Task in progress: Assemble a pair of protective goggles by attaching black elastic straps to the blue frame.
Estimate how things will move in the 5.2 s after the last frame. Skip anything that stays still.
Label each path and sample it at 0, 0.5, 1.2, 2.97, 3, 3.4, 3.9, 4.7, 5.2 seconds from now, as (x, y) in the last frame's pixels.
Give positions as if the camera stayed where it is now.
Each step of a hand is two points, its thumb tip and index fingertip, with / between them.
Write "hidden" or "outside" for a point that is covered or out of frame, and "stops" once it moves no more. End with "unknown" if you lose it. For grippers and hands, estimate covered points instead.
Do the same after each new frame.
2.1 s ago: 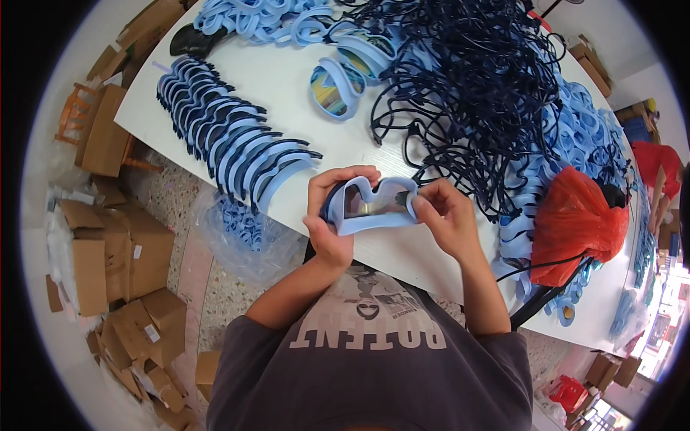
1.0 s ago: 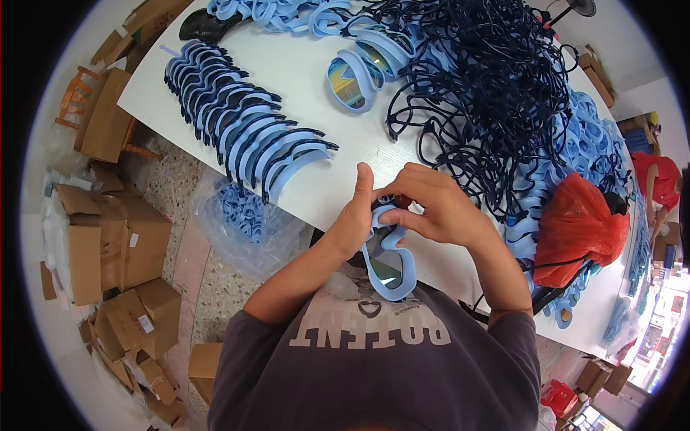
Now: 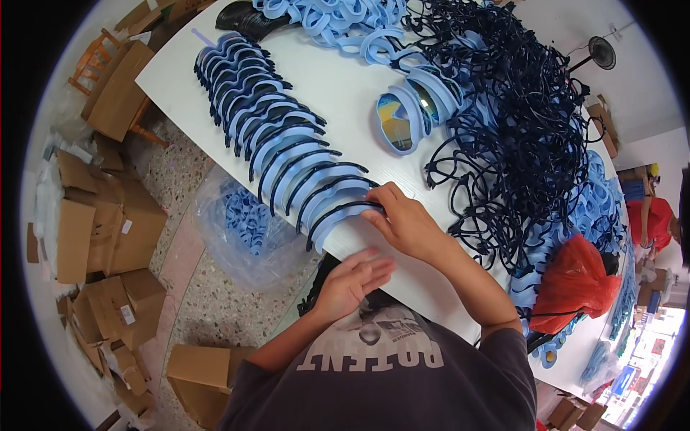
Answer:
blue goggles with black rim fitted: (343, 219) (341, 199) stops
light blue goggle frame with mirrored lens: (399, 121) (397, 121) (387, 233) (437, 228) (438, 228) (442, 227) (450, 233) (445, 275) (439, 260)
light blue goggle frame with mirrored lens: (423, 103) (420, 95) (391, 124) stops
black goggle rim: hidden hidden hidden (451, 222) (453, 225) (448, 221) (455, 227) (458, 268) (451, 253)
left hand: (360, 261)/(381, 254) (338, 193)/(365, 194) (401, 228)/(396, 224) (441, 211)/(435, 183) (442, 210)/(434, 180) (465, 239)/(441, 185) (456, 245)/(448, 195) (448, 286)/(452, 254) (452, 265)/(448, 229)
right hand: (368, 216)/(373, 199) (408, 111)/(427, 105) (406, 252)/(426, 241) (469, 244)/(468, 241) (469, 243)/(468, 242) (469, 234)/(467, 241) (477, 235)/(472, 241) (480, 258)/(474, 268) (477, 245)/(468, 253)

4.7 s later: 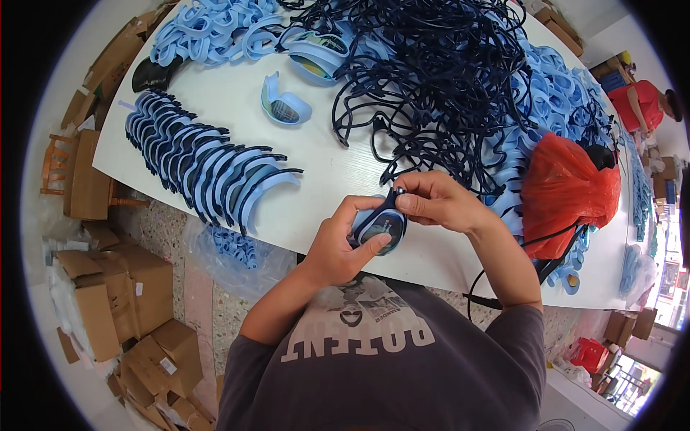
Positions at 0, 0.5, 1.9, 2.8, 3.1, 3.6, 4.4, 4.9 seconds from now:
light blue goggle frame with mirrored lens: (378, 230) (369, 215) (379, 227) (384, 228) (384, 230) (386, 226) (386, 227) (386, 222)
black goggle rim: (384, 219) (373, 205) (382, 219) (387, 219) (386, 221) (390, 218) stops
left hand: (384, 240)/(378, 204) (378, 217)/(365, 181) (390, 234)/(378, 203) (396, 234)/(384, 203) (396, 233)/(383, 202) (399, 230)/(385, 200) (397, 229)/(381, 199) (395, 221)/(379, 193)
right hand: (398, 200)/(403, 213) (396, 186)/(395, 198) (405, 230)/(406, 222) (411, 232)/(408, 224) (412, 228)/(409, 220) (412, 228)/(410, 223) (411, 235)/(408, 221) (409, 230)/(408, 217)

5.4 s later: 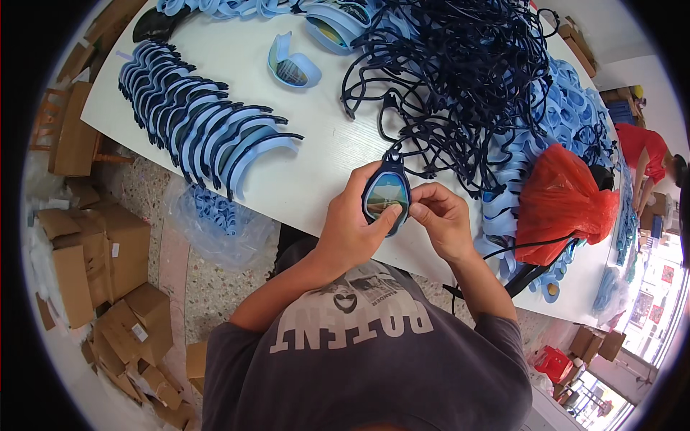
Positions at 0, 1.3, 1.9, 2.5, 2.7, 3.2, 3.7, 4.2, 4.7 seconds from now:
light blue goggle frame with mirrored lens: (386, 200) (385, 236) (376, 217) (376, 233) (367, 252) (357, 290) (365, 294) (367, 289) (372, 274)
black goggle rim: (387, 193) (391, 227) (380, 208) (377, 224) (367, 243) (356, 285) (365, 289) (367, 283) (380, 275)
left hand: (397, 208)/(382, 167) (399, 236)/(392, 216) (387, 216)/(372, 190) (392, 235)/(381, 204) (382, 253)/(373, 223) (365, 281)/(363, 265) (376, 287)/(374, 267) (382, 281)/(372, 257) (360, 249)/(372, 239)
right hand: (410, 209)/(408, 199) (407, 210)/(403, 205) (414, 202)/(407, 188) (399, 235)/(394, 222) (389, 248)/(384, 236) (373, 289)/(371, 273) (381, 288)/(379, 272) (378, 278)/(379, 265) (387, 261)/(389, 253)

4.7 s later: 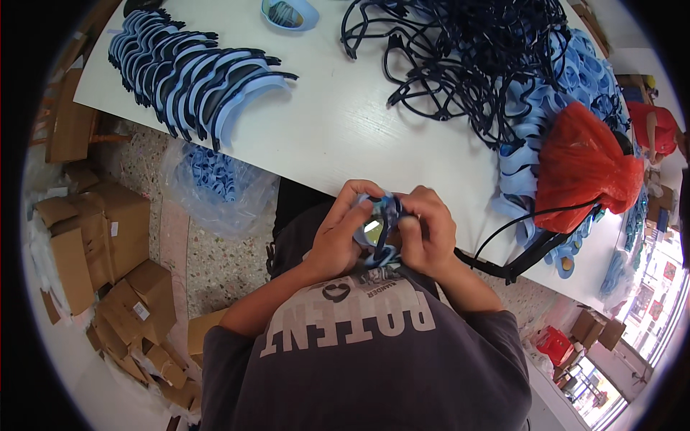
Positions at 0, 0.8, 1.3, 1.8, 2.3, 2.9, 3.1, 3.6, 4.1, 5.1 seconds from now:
light blue goggle frame with mirrored lens: (376, 230) (352, 49) (361, 49) (357, 69) (376, 87) (380, 74) (380, 74) (389, 65) (395, 69) (399, 83)
black goggle rim: (385, 231) (451, 133) (398, 88) (424, 81) (401, 76) (400, 75) (402, 58) (397, 63) (396, 64) (400, 75)
left hand: (362, 199)/(376, 189) (335, 19)/(334, 5) (382, 45)/(379, 28) (328, 40)/(343, 18) (346, 47)/(361, 32) (344, 36)/(370, 30) (368, 51)/(370, 32) (387, 54)/(373, 24) (412, 80)/(380, 27) (395, 99)/(389, 40)
right hand: (394, 214)/(397, 203) (447, 124)/(432, 88) (401, 82)/(395, 42) (444, 65)/(426, 62) (433, 63)/(406, 70) (423, 65)/(413, 81) (424, 74)/(419, 80) (423, 64)/(434, 78) (424, 68)/(433, 82) (431, 85)/(431, 96)

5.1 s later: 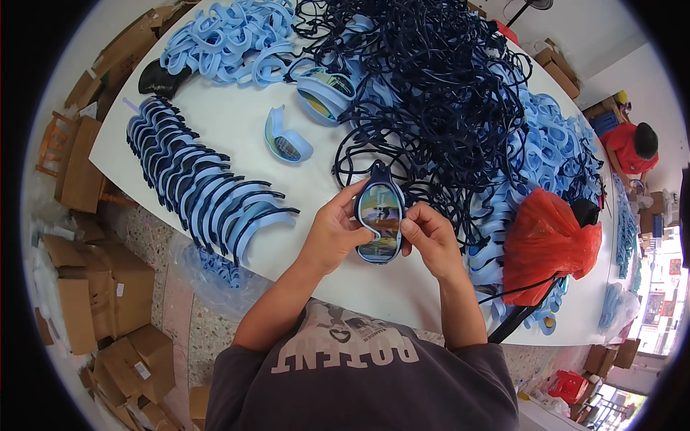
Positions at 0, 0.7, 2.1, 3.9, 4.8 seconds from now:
light blue goggle frame with mirrored lens: (378, 221) (381, 291) (372, 280) (345, 273) (344, 265)
black goggle rim: (379, 213) (384, 283) (374, 277) (343, 274) (342, 267)
left hand: (376, 236)/(370, 179) (387, 286)/(386, 259) (356, 285)/(335, 225) (368, 298)/(355, 258) (361, 285)/(350, 250)
right hand: (403, 222)/(403, 228) (387, 263)/(393, 255) (416, 240)/(404, 255) (380, 304)/(378, 290) (378, 300)/(374, 280)

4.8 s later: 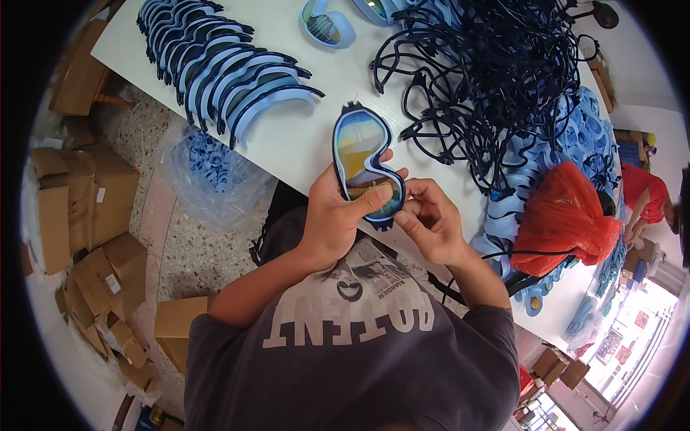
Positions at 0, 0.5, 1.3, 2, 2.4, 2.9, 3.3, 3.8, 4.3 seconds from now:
light blue goggle frame with mirrored lens: (367, 165) (375, 196) (378, 185) (382, 178) (397, 187) (409, 147) (442, 137) (445, 135) (416, 145)
black goggle rim: (367, 165) (376, 196) (379, 183) (384, 173) (366, 148) (400, 86) (396, 77) stops
left hand: (388, 190)/(378, 149) (388, 207)/(390, 190) (396, 207)/(391, 181) (384, 186)/(388, 177) (378, 195)/(396, 184) (420, 152)/(418, 136) (414, 162)/(415, 71) (406, 122)/(415, 81) (426, 161)/(444, 121)
right hand: (396, 218)/(396, 193) (398, 217)/(395, 221) (407, 220)/(408, 218) (402, 217)/(400, 216) (406, 187)/(398, 191) (439, 164)/(467, 117) (448, 165)/(487, 125) (428, 167)/(490, 143) (438, 166)/(444, 123)

